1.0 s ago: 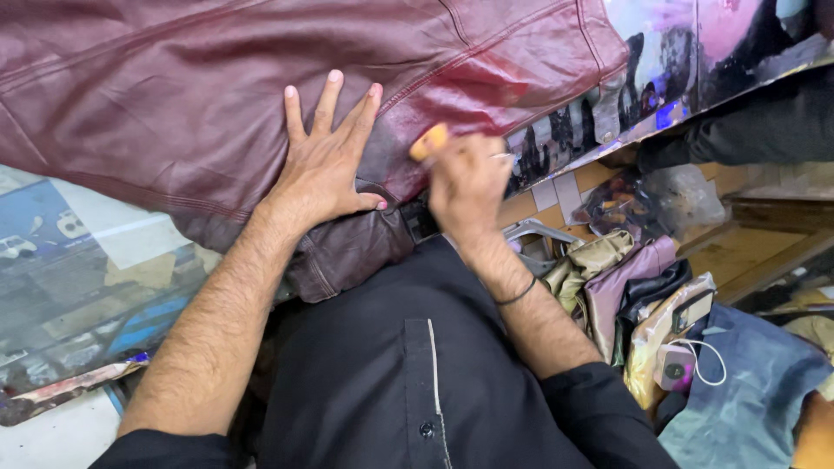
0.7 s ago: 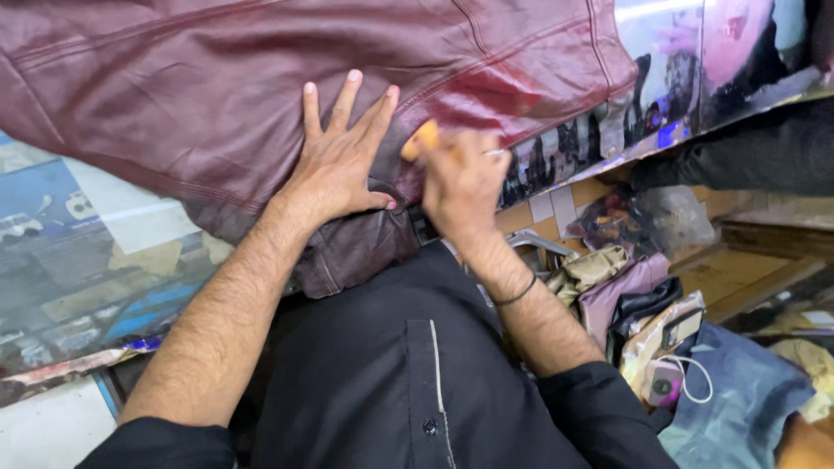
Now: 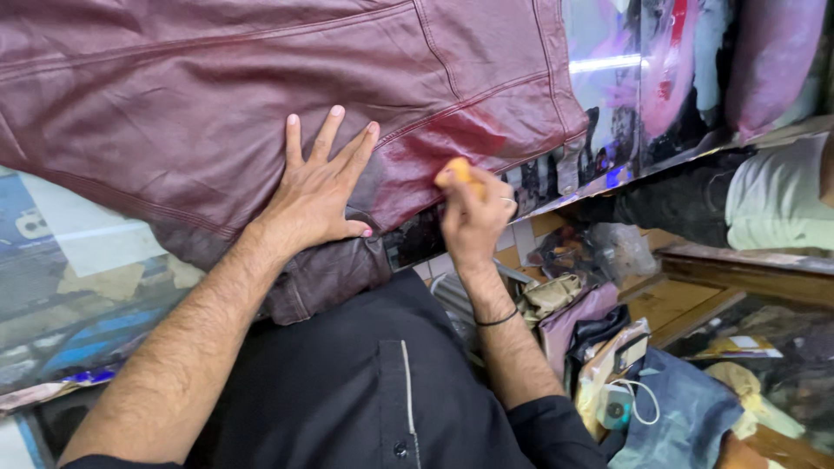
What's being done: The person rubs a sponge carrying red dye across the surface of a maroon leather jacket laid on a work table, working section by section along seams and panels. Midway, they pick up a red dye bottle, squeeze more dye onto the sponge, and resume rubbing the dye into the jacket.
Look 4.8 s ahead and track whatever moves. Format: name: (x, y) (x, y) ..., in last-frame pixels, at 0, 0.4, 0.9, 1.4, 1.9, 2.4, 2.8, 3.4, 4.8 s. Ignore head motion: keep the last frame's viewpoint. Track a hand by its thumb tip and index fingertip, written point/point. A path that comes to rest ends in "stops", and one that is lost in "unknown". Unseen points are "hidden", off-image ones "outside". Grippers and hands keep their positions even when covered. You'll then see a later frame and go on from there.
orange sponge with red dye: (455, 175) (515, 156) (500, 162) (494, 180) (460, 195) (407, 205) (398, 204) (424, 204) (438, 156)
left hand: (366, 237)/(373, 125) (366, 240)/(373, 128) (367, 239)/(382, 133) (400, 258)/(398, 199) (359, 234)/(358, 159) (358, 230)/(346, 142) (357, 227)/(342, 138) (356, 240)/(347, 160) (372, 262)/(388, 238)
right hand: (442, 193)/(440, 179) (495, 168)/(489, 158) (482, 178)/(489, 170) (490, 198)/(503, 180) (443, 217)/(437, 203) (410, 227)/(399, 211) (402, 229)/(393, 220) (416, 231)/(409, 217) (451, 164)/(451, 147)

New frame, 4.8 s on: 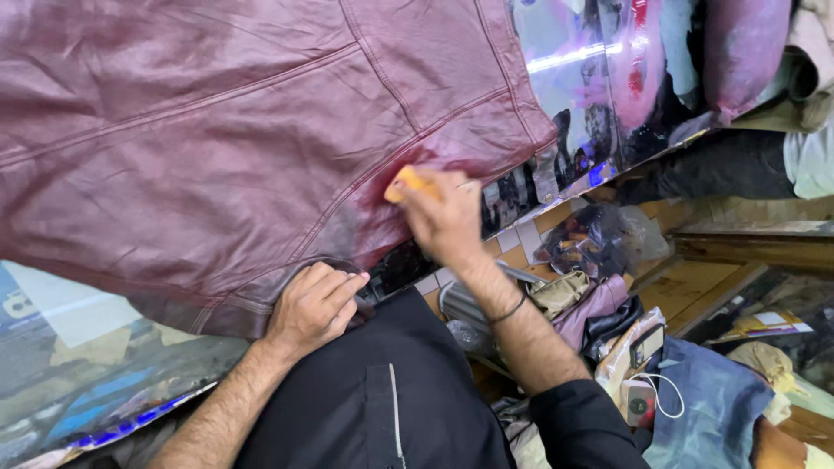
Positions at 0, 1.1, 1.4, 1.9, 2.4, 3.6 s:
orange sponge with red dye: (407, 184) (368, 177) (331, 211) (356, 188) (386, 190) (307, 240)
left hand: (352, 297)/(363, 272) (329, 281)/(307, 177) (330, 281)/(306, 177) (327, 277)/(305, 173) (327, 265)/(300, 176) (311, 285)/(275, 190)
right hand: (421, 190)/(418, 174) (364, 196)/(360, 190) (351, 214)/(344, 210) (357, 205)/(354, 196) (381, 210)/(380, 191) (318, 241)/(317, 233)

